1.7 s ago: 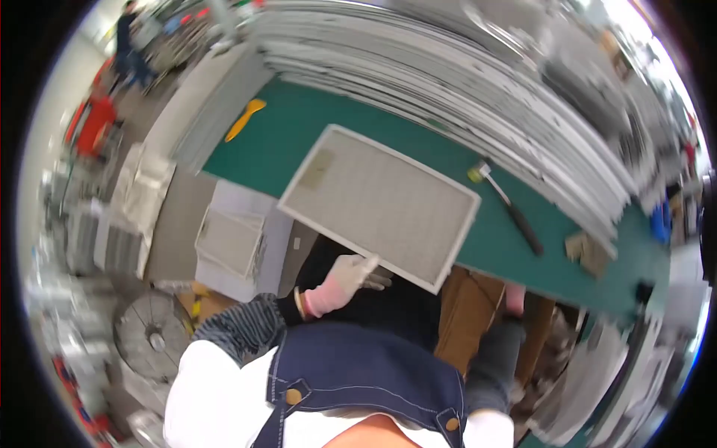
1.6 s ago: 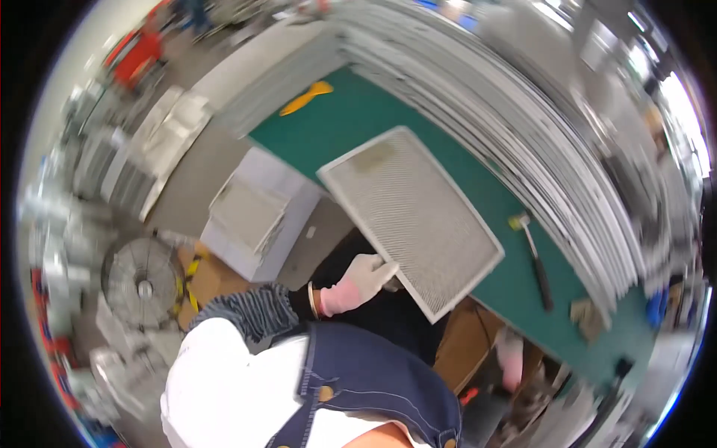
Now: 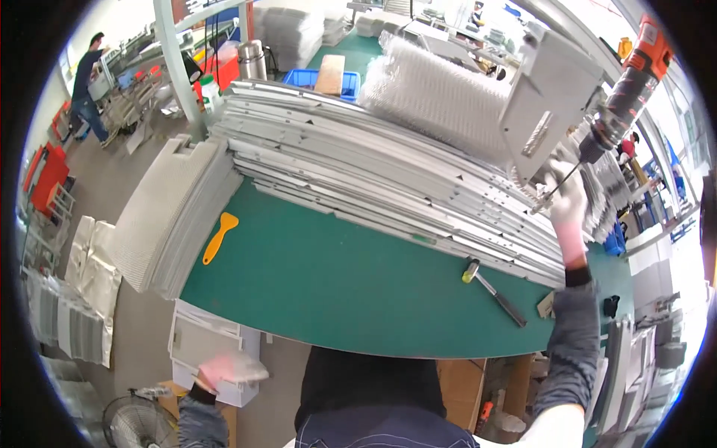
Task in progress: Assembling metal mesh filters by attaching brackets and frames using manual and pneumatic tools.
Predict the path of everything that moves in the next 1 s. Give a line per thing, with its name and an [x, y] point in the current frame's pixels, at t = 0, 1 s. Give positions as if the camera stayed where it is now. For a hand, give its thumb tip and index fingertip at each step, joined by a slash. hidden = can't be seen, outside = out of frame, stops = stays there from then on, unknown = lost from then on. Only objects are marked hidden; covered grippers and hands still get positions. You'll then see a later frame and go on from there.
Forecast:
notched metal mesh sheet: [157, 213] [160, 189]
left hand: [259, 367]/[258, 362] [167, 113]/[149, 100]
right hand: [543, 184]/[547, 168] [547, 75]/[536, 62]

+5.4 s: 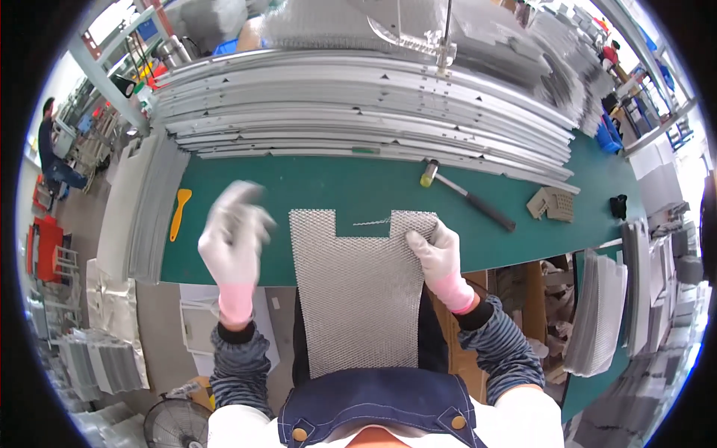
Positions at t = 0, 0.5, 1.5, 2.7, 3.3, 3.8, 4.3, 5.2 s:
notched metal mesh sheet: [358, 293] [361, 289] [364, 290] [364, 286] [378, 284] [370, 229] [355, 205] [365, 285]
left hand: [278, 218]/[273, 193] [370, 244]/[364, 235] [367, 242]/[390, 220] [357, 231]/[375, 216] [364, 226]/[381, 212] [355, 207]/[367, 190] [338, 192]/[348, 174] [360, 228]/[376, 212]
right hand: [405, 232]/[400, 217] [382, 212]/[385, 198] [380, 202]/[385, 202] [538, 262]/[536, 265] [507, 318]/[504, 318] unknown

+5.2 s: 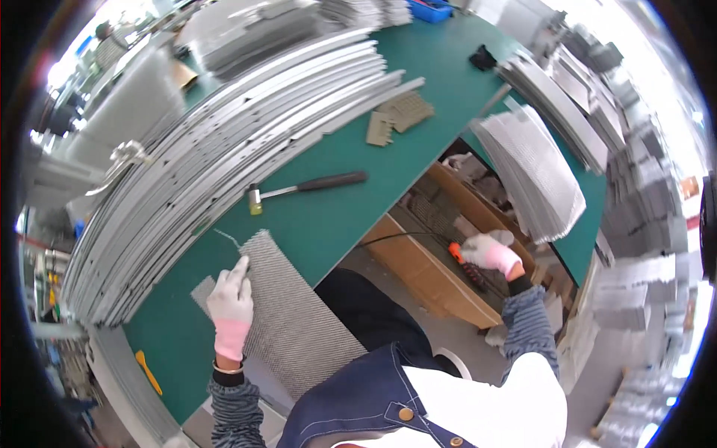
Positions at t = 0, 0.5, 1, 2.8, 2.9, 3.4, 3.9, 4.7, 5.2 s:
notched metal mesh sheet: [286, 319] [287, 313] [286, 312] [278, 311] [282, 313] [287, 324] [284, 325] [285, 325] [272, 326]
beige plastic bracket: [380, 128] [380, 128] [380, 128] [380, 128] [380, 128] [380, 128] [263, 224] [257, 232] [261, 255]
left hand: [246, 281]/[247, 259] [240, 273]/[241, 249] [244, 276]/[246, 252] [252, 263]/[253, 243] [257, 265]/[256, 245] [262, 280]/[262, 253] [264, 281]/[256, 248] [265, 279]/[258, 250] [249, 290]/[244, 267]
right hand: [463, 255]/[465, 253] [480, 261]/[481, 261] [419, 200]/[419, 197] [472, 197]/[469, 189] [475, 197]/[473, 193] [387, 167]/[375, 160] [234, 242]/[233, 238] [233, 240]/[230, 239] [238, 256]/[237, 254]

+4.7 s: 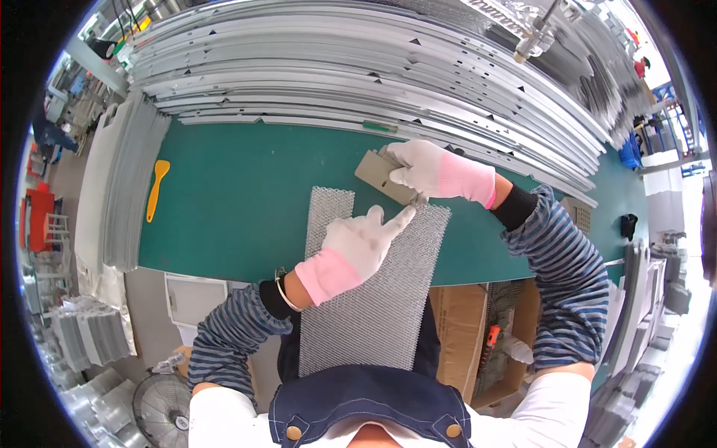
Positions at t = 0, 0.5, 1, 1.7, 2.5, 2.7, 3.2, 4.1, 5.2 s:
notched metal mesh sheet: [364, 293] [367, 293] [364, 291] [366, 291] [357, 292] [360, 298] [362, 303] [376, 278] [366, 290]
beige plastic bracket: [384, 177] [371, 198] [372, 198] [362, 216] [379, 204] [374, 204] [367, 206] hidden [371, 215]
left hand: [384, 237]/[407, 210] [373, 238]/[394, 218] [343, 211]/[333, 209] [344, 207]/[350, 202] [343, 213]/[348, 159] [355, 246]/[346, 190] [354, 199]/[349, 162] [385, 224]/[384, 209] [316, 210]/[328, 204]
right hand: [396, 178]/[385, 170] [387, 196]/[378, 189] [391, 198]/[383, 190] [381, 245]/[381, 224] [394, 241]/[382, 171] [373, 243]/[373, 179] [402, 217]/[378, 194] [400, 210]/[410, 203] [423, 219]/[416, 201]

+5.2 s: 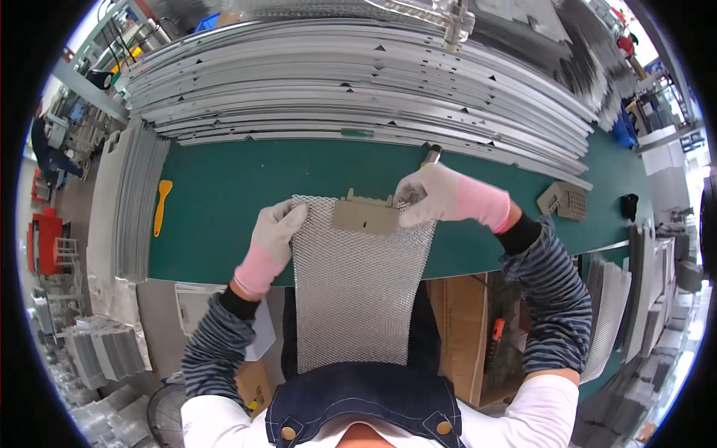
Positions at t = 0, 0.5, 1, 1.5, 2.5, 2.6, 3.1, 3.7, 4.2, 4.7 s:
notched metal mesh sheet: [356, 286] [340, 292] [345, 291] [337, 321] [330, 341] [330, 347] [343, 354] [343, 356] [325, 355] [325, 369]
beige plastic bracket: [365, 216] [365, 216] [367, 218] [364, 252] [352, 281] [354, 293] [350, 297] [347, 300] [322, 291] [326, 324]
aluminum frame strip: hidden [379, 135] [449, 146] [341, 219] [335, 251] [335, 262] [339, 268] [344, 272] [326, 265] [324, 292]
left hand: [306, 214]/[318, 208] [302, 218]/[292, 174] [300, 223]/[311, 191] [279, 254]/[290, 212] [266, 274]/[282, 241] [260, 282]/[273, 245] [247, 285]/[254, 225] [237, 284]/[260, 263] [218, 293]/[232, 248] [201, 301]/[218, 256]
right hand: [405, 214]/[400, 198] [468, 140]/[471, 130] [556, 166]/[551, 149] [402, 238]/[385, 221] [424, 277]/[413, 249] [432, 291]/[430, 269] [421, 301]/[424, 275] [428, 311]/[435, 283] [388, 295]/[393, 268] [423, 326]/[404, 290]

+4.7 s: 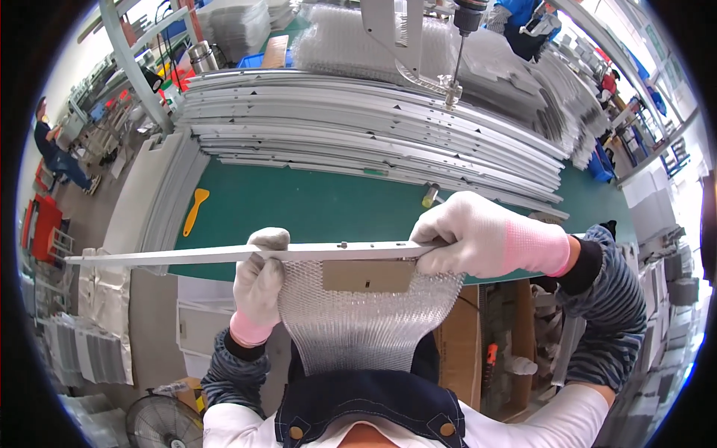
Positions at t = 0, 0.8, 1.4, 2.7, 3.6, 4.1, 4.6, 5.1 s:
notched metal mesh sheet: [361, 316] [378, 329] [373, 318] [376, 284] [215, 145] [208, 124] [231, 87] [365, 273]
beige plastic bracket: [366, 276] [374, 298] [373, 279] [411, 234] [167, 13] outside outside [265, 273]
aluminum frame strip: [367, 250] [376, 272] [374, 263] [393, 205] outside hidden hidden [247, 265]
left hand: [267, 254]/[282, 229] [261, 268]/[278, 238] [261, 251]/[289, 238] [340, 237]/[341, 237] [155, 194]/[174, 174] [142, 172]/[164, 154] [147, 148]/[174, 132] [352, 334]/[362, 315]
right hand: [435, 274]/[419, 255] [465, 302]/[463, 282] [457, 284]/[434, 240] [406, 222]/[395, 189] outside unknown

